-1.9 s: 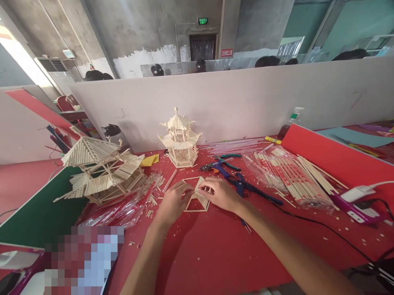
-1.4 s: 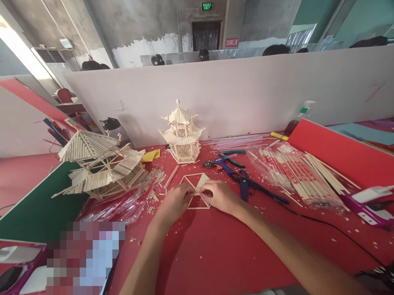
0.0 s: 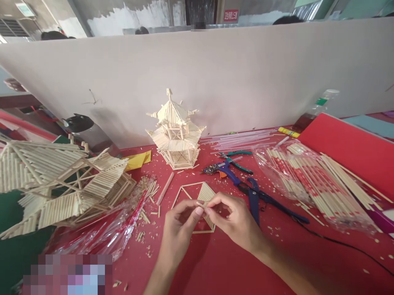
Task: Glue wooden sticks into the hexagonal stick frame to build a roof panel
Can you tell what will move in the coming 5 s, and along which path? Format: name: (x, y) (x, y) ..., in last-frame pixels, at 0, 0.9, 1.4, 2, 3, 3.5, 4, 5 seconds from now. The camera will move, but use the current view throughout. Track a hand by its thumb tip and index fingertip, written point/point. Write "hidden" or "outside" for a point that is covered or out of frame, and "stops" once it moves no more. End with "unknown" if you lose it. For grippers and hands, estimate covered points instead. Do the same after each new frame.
blue-handled cutting shears: (255, 197) (252, 204) (253, 207) (256, 203) (209, 202) (205, 202) (202, 200) (240, 197)
short wooden stick: (204, 206) (193, 215) (198, 216) (191, 208) (190, 205) (187, 202) (185, 203) (188, 210)
left hand: (201, 207)/(203, 208) (200, 211)/(194, 210) (204, 214)/(198, 213) (196, 207)/(192, 208) (195, 211)/(194, 209) (192, 206)/(191, 206) (192, 204)/(190, 208) (188, 206)/(185, 204)
right hand: (206, 208)/(207, 213) (250, 215)/(258, 202) (251, 229)/(258, 204) (273, 232)/(257, 193) (219, 227)/(202, 203) (214, 225)/(198, 200) (211, 221)/(196, 203) (237, 203)/(243, 198)

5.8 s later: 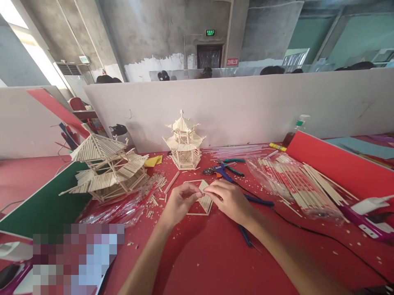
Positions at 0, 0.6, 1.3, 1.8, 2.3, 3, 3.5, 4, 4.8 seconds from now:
short wooden stick: (203, 193) (198, 198) (202, 183) (198, 186) (195, 189) (196, 199) (197, 192) (197, 200) (194, 200)
left hand: (204, 194)/(200, 196) (195, 198)/(195, 204) (184, 200)/(184, 207) unknown
right hand: (206, 192)/(202, 194) (204, 196)/(200, 200) (214, 184)/(206, 189) unknown

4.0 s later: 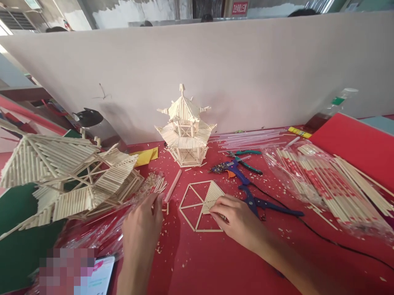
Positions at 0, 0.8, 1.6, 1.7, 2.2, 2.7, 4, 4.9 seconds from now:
blue-handled cutting shears: (252, 203) (252, 203) (252, 203) (252, 203) (252, 203) (252, 203) (254, 217) (238, 185)
short wooden stick: (208, 213) (205, 213) (208, 212) (207, 212) (205, 214) (208, 212) (206, 214) (208, 200)
left hand: (160, 198)/(162, 204) (197, 215)/(202, 217) (165, 206)/(172, 198) (175, 207)/(181, 203) (196, 216)/(201, 216) (198, 214)/(201, 220) (197, 214)/(200, 220) (200, 199)/(204, 204)
right hand: (214, 211)/(210, 217) (213, 214)/(211, 221) (215, 211)/(212, 217) (215, 212)/(212, 218) (213, 213)/(212, 221) (217, 212)/(214, 215) (238, 195)/(239, 196) (231, 192)/(231, 194)

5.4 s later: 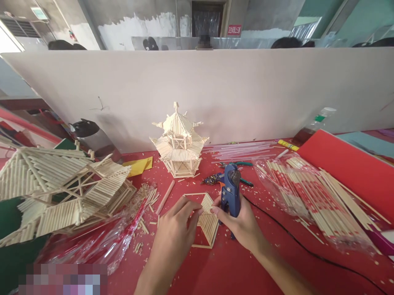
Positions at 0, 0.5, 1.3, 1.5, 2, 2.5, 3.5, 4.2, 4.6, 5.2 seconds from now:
blue-handled cutting shears: (231, 193) (233, 194) (211, 203) (208, 208) (207, 210) (220, 214) (243, 222) (243, 217) stops
short wooden stick: (206, 210) (207, 210) (194, 200) (192, 199) (192, 201) (192, 201) (195, 228) stops
left hand: (196, 208)/(201, 210) (198, 208)/(203, 206) (176, 210)/(191, 201) (178, 207)/(191, 202) (179, 207)/(191, 205) (179, 207)/(191, 204) (186, 226)/(190, 233) (187, 227)/(193, 230) (188, 227)/(191, 230) (183, 225)/(188, 224)
right hand: (213, 205)/(218, 199) (212, 205)/(218, 199) (217, 210)/(210, 210) (213, 215)/(206, 212) (211, 217)/(209, 222) unknown

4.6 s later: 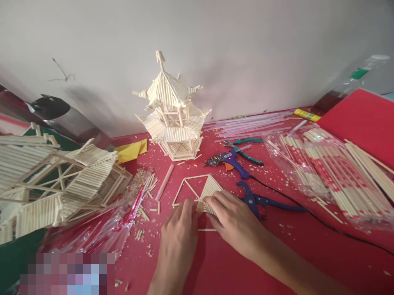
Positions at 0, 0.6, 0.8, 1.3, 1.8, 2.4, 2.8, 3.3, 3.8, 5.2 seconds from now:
left hand: (191, 212)/(195, 215) (185, 212)/(191, 210) (190, 213)/(195, 211) (179, 212)/(186, 204) (192, 211)/(197, 211) (194, 210)/(199, 212) (192, 211)/(196, 211) (192, 213)/(195, 215) (192, 214)/(196, 216) (192, 212)/(200, 209)
right hand: (213, 211)/(205, 209) (211, 209)/(208, 212) (211, 208)/(208, 212) (212, 207)/(209, 210) (212, 206)/(208, 209) (216, 206)/(208, 206) (213, 205)/(208, 205) (212, 207)/(205, 209) (210, 210)/(204, 207) (212, 200)/(212, 207)

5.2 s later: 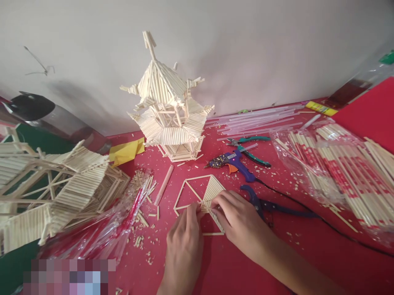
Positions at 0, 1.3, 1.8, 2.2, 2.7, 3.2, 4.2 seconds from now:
short wooden stick: (204, 211) (205, 214) (205, 214) (204, 214) (205, 214) (204, 214) (205, 219)
left hand: (193, 218)/(201, 214) (191, 222)/(202, 223) (192, 221)/(201, 226) (192, 219)/(201, 221) (193, 218)/(202, 218) (189, 218)/(198, 211) (188, 222)/(202, 219)
right hand: (215, 207)/(214, 214) (213, 213)/(210, 218) (214, 212)/(209, 215) (214, 212)/(209, 216) (212, 212)/(209, 215) (214, 211)/(207, 213) (238, 168)/(246, 166)

